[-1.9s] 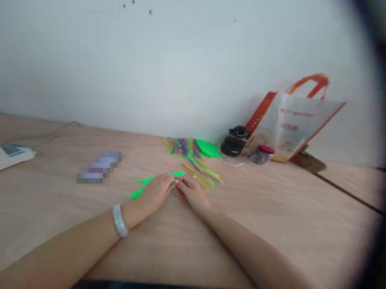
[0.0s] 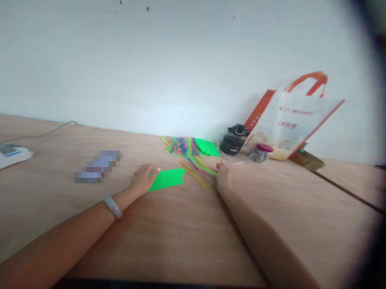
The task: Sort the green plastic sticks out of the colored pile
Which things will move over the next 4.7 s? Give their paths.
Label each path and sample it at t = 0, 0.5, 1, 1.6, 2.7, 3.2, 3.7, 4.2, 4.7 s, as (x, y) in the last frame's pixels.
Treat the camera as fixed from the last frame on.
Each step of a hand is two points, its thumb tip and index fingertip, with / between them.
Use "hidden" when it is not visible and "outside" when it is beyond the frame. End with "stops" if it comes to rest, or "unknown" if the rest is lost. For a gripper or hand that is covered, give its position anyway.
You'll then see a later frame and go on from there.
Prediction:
pink propeller blade: hidden hidden hidden hidden (186, 172) (181, 170) (182, 170) (142, 154) (141, 152)
green plastic stick: hidden hidden hidden hidden (170, 176) (168, 176) (169, 175) (135, 164) (130, 165)
left hand: (157, 169)/(154, 167) (163, 170)/(163, 165) (172, 200)/(176, 199) (173, 186)/(173, 184) (173, 179)/(180, 172) (171, 180)/(179, 175) (170, 181)/(180, 174) (136, 164)/(142, 160) (159, 168)/(161, 166)
right hand: (223, 162)/(216, 165) (211, 162)/(206, 165) (185, 197)/(183, 198) (194, 171)/(195, 171) (188, 172)/(182, 170) (185, 177)/(178, 171) (187, 173)/(180, 168) (194, 173)/(189, 170) (195, 174)/(193, 172)

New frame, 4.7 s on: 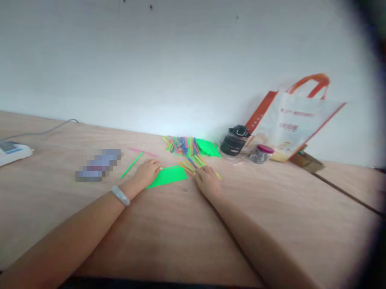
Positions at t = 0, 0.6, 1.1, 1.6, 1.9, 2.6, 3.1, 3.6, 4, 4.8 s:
orange propeller blade: hidden hidden (196, 169) (186, 170) (182, 170) (180, 169) (153, 149) (141, 150) stops
green plastic stick: hidden hidden (171, 167) (170, 174) (160, 180) (167, 176) (146, 164) (132, 162) (131, 165) (131, 165)
left hand: (160, 168)/(161, 166) (160, 171)/(164, 171) (165, 170)/(170, 166) (173, 176)/(178, 173) (172, 177)/(179, 174) (171, 177)/(180, 173) (155, 164)/(161, 160) (134, 157)/(137, 156) (165, 172)/(168, 168) (176, 182)/(176, 183)
right hand: (195, 174)/(193, 172) (194, 175)/(193, 175) (196, 168)/(194, 167) (188, 171)/(183, 170) (184, 174)/(179, 171) (182, 178)/(175, 175) (188, 171)/(184, 165) (198, 171)/(195, 170) (199, 171)/(197, 171) (192, 171)/(188, 170)

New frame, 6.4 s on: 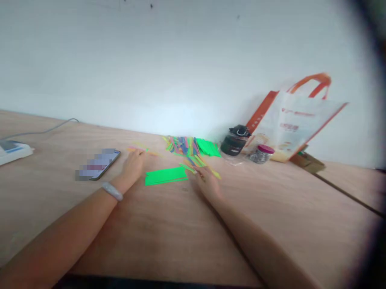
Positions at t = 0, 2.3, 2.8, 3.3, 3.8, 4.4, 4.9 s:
light orange propeller blade: hidden (184, 169) (181, 171) (151, 152) (146, 152) (141, 152) (140, 149)
green plastic stick: hidden (168, 175) (167, 176) (143, 164) (138, 164) (133, 164) (126, 166)
left hand: (142, 159)/(146, 155) (173, 178)/(180, 173) (172, 179)/(179, 176) (152, 163)/(158, 159) unknown
right hand: (197, 173)/(192, 167) (186, 173)/(180, 170) (185, 177)/(178, 171) (196, 170)/(192, 167) (199, 175)/(198, 174) (199, 176)/(199, 177) (196, 173)/(195, 173)

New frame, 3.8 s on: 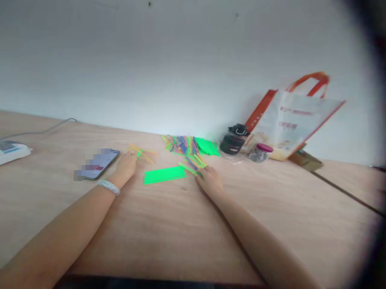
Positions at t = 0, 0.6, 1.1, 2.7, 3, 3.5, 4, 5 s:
green plastic stick: (137, 163) (132, 163) (125, 165) (125, 165) (125, 165) (125, 165) (125, 165) hidden
yellow propeller blade: hidden hidden (190, 166) (180, 167) (180, 167) (178, 168) (178, 165) (136, 149)
green plastic stick: hidden hidden (161, 181) (159, 180) (158, 180) (156, 180) (164, 175) (124, 167)
right hand: (198, 174)/(198, 173) (198, 174)/(199, 176) (196, 172)/(194, 171) (187, 171)/(181, 171) (185, 173)/(179, 172) (183, 175)/(176, 172) (183, 172)/(177, 168) (200, 173)/(200, 173)

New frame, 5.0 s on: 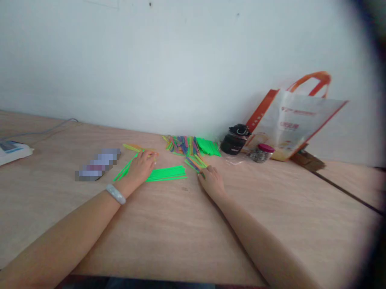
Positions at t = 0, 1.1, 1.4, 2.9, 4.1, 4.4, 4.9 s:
green propeller blade: hidden (184, 169) hidden (141, 148) stops
green plastic stick: hidden (169, 174) (168, 175) (134, 162) (129, 168) stops
left hand: (154, 163)/(156, 156) (176, 178)/(182, 173) (174, 178)/(181, 174) (141, 156)/(142, 153) (161, 168)/(162, 165) (173, 182)/(172, 180) (178, 183)/(179, 180)
right hand: (200, 174)/(200, 174) (188, 171)/(187, 177) unknown

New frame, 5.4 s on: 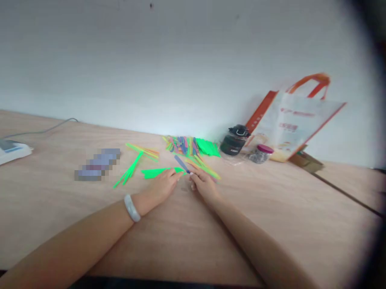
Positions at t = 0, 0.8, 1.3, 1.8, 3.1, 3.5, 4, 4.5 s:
blue propeller blade: (186, 169) (183, 171) (176, 161) (144, 153) stops
green plastic stick: (169, 177) (168, 179) (164, 171) (137, 167) (132, 170) stops
orange propeller blade: hidden hidden hidden hidden (197, 166) (189, 171) (185, 174) (184, 175)
left hand: (177, 179)/(183, 175) (175, 179)/(180, 178) (166, 173)/(174, 167) (139, 161)/(142, 160) (177, 183)/(177, 182) (177, 181)/(184, 176) stops
right hand: (191, 173)/(186, 175) (187, 179)/(180, 177) (191, 172)/(188, 167) (194, 173)/(191, 171) (200, 172)/(199, 173) (193, 174)/(188, 176) (191, 178)/(185, 176) (189, 180)/(182, 177)

